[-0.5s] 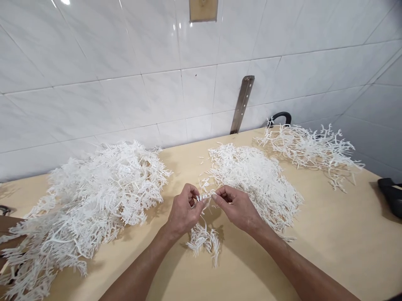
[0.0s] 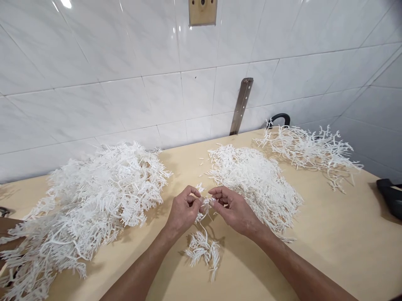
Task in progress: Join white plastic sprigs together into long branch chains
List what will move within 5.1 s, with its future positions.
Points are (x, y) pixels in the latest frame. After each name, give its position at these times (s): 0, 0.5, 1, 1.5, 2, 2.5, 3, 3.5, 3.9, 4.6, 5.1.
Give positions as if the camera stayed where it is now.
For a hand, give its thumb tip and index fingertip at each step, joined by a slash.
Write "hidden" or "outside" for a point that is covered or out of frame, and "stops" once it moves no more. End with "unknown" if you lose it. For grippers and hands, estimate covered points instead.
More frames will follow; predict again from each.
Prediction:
left hand: (204, 197)/(201, 198) (204, 202)/(206, 205) (205, 204)/(209, 204) (198, 191)/(195, 197) (205, 195)/(201, 199) (206, 197)/(205, 202) (206, 196)/(202, 201) (206, 196)/(203, 199) (207, 202)/(209, 202) (209, 204)/(210, 207) (206, 207)/(210, 207)
right hand: (211, 202)/(209, 196) (210, 200)/(210, 203) (210, 201)/(209, 195) (207, 207)/(204, 209) (212, 198)/(210, 201) (211, 199)/(211, 205) (207, 208)/(204, 214) (209, 205)/(205, 204) (214, 197)/(211, 196) (213, 201)/(210, 201) (214, 202)/(210, 200)

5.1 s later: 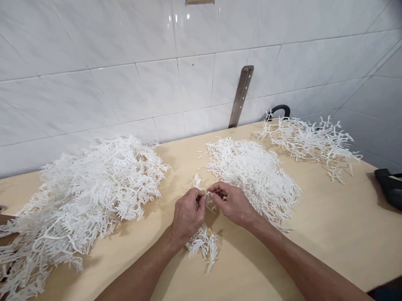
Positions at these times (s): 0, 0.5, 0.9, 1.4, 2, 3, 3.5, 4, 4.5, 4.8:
right hand: (212, 194)/(208, 192) (216, 191)/(212, 194) (233, 176)/(230, 174) (214, 194)/(209, 191) (212, 194)/(212, 197) (212, 193)/(211, 195) (211, 193)/(212, 197) (212, 195)/(213, 198) (223, 183)/(224, 184) (231, 175)/(233, 178)

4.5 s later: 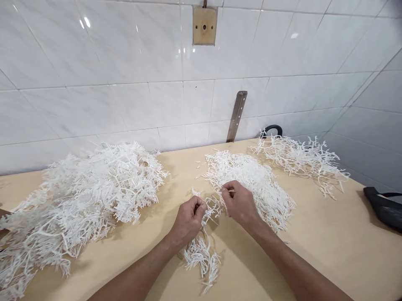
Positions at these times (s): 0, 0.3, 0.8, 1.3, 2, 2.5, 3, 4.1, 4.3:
left hand: (207, 204)/(203, 212) (207, 201)/(204, 208) (207, 200)/(208, 205) (207, 206)/(208, 211) (206, 201)/(203, 205) (204, 197)/(200, 199) (211, 204)/(204, 204) (206, 206)/(205, 207) (204, 204)/(203, 205)
right hand: (220, 191)/(221, 193) (227, 182)/(229, 186) (212, 197)/(208, 196) (210, 202)/(209, 206) (241, 177)/(242, 174) (208, 202)/(207, 206) (211, 194)/(209, 203) (211, 199)/(210, 199) (212, 198)/(210, 199)

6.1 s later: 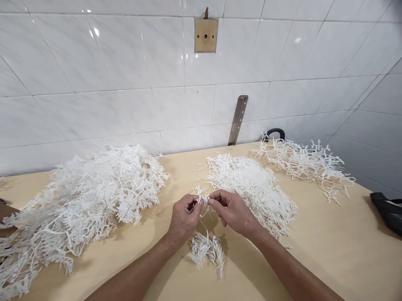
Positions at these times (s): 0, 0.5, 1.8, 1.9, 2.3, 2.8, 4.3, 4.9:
left hand: (203, 201)/(204, 204) (203, 202)/(202, 211) (203, 205)/(207, 209) (202, 205)/(206, 210) (201, 205)/(206, 211) (203, 204)/(206, 211) (205, 205)/(208, 208) (204, 205)/(203, 215)
right hand: (210, 200)/(209, 202) (212, 201)/(210, 205) (210, 205)/(208, 208) (210, 207)/(208, 209) (211, 207)/(209, 209) (234, 183)/(235, 186) (208, 201)/(206, 204) (210, 205)/(208, 207)

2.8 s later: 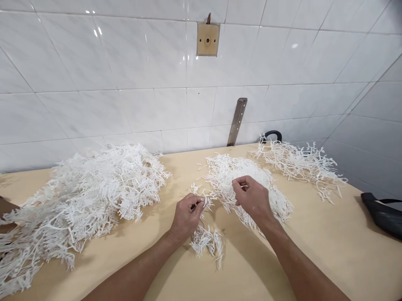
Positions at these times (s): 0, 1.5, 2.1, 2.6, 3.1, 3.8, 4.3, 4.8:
white plastic branch with sprigs: (206, 229) (211, 231) (210, 231) (209, 231) (211, 234) (212, 236) (208, 230) (210, 232)
left hand: (203, 202)/(206, 209) (206, 203)/(208, 206) (205, 203)/(203, 212) (205, 207)/(202, 216) (207, 205)/(210, 213) (206, 210)/(208, 219) (205, 201)/(204, 211) (208, 203)/(205, 214)
right hand: (234, 183)/(234, 186) (208, 199)/(206, 202) (210, 203)/(208, 205) (214, 202)/(213, 205) (212, 198)/(214, 200) (214, 207)/(211, 210) (213, 195)/(211, 199) (229, 186)/(228, 188)

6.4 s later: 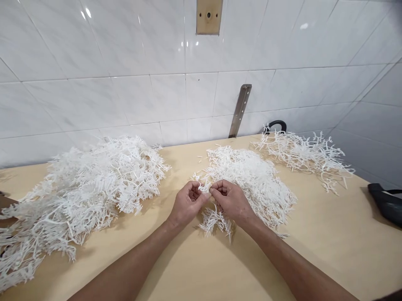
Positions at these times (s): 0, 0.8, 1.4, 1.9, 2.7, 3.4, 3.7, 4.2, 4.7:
left hand: (211, 194)/(203, 188) (208, 190)/(198, 201) (200, 181)/(194, 193) (203, 184)/(191, 194) (203, 182)/(196, 194) (208, 186)/(197, 197) (210, 188)/(198, 198) (208, 186)/(197, 199) (206, 185)/(197, 197)
right hand: (210, 190)/(211, 191) (209, 195)/(206, 194) (209, 196)/(208, 191) (214, 187)/(210, 185) (206, 189)/(207, 196) (209, 189)/(208, 193) (211, 189)/(208, 192) (215, 183)/(215, 186) (207, 189)/(206, 192)

